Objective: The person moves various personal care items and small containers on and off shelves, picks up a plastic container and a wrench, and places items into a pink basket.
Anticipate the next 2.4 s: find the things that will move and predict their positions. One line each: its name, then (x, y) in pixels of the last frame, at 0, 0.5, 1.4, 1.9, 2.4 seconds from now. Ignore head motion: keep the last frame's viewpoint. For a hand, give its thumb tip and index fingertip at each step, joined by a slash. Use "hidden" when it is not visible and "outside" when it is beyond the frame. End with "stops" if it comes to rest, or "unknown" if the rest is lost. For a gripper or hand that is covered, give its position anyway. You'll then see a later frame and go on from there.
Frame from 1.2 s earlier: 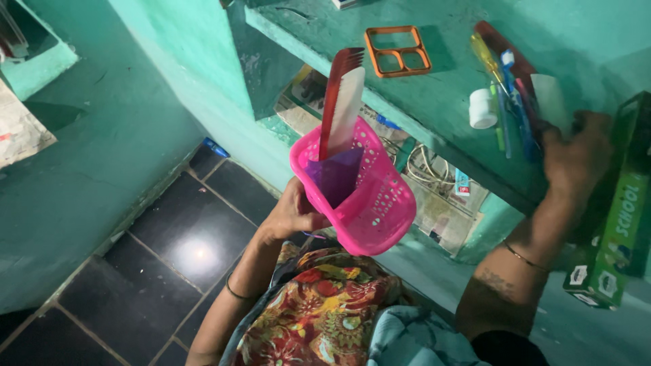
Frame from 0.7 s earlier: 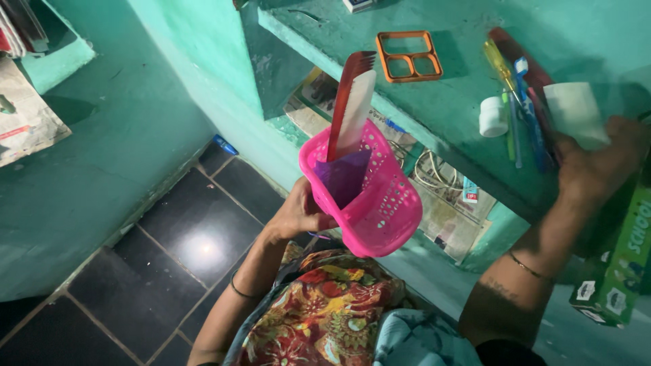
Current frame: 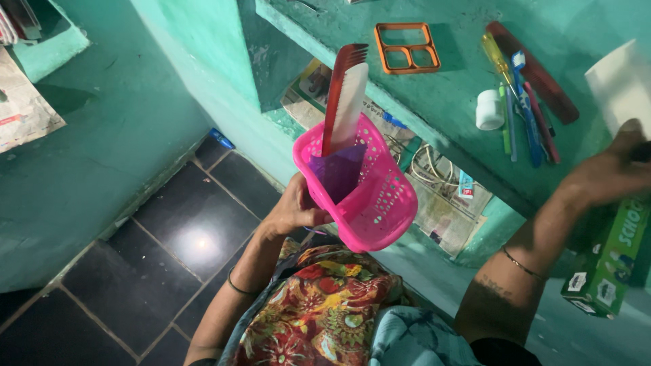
small flat white comb: (624, 87) (618, 80) (366, 156) (349, 169) (337, 179)
right hand: (631, 128)/(647, 132) (615, 153)/(648, 131) (420, 139)/(413, 120) (380, 153)/(367, 136) (359, 166)/(346, 159)

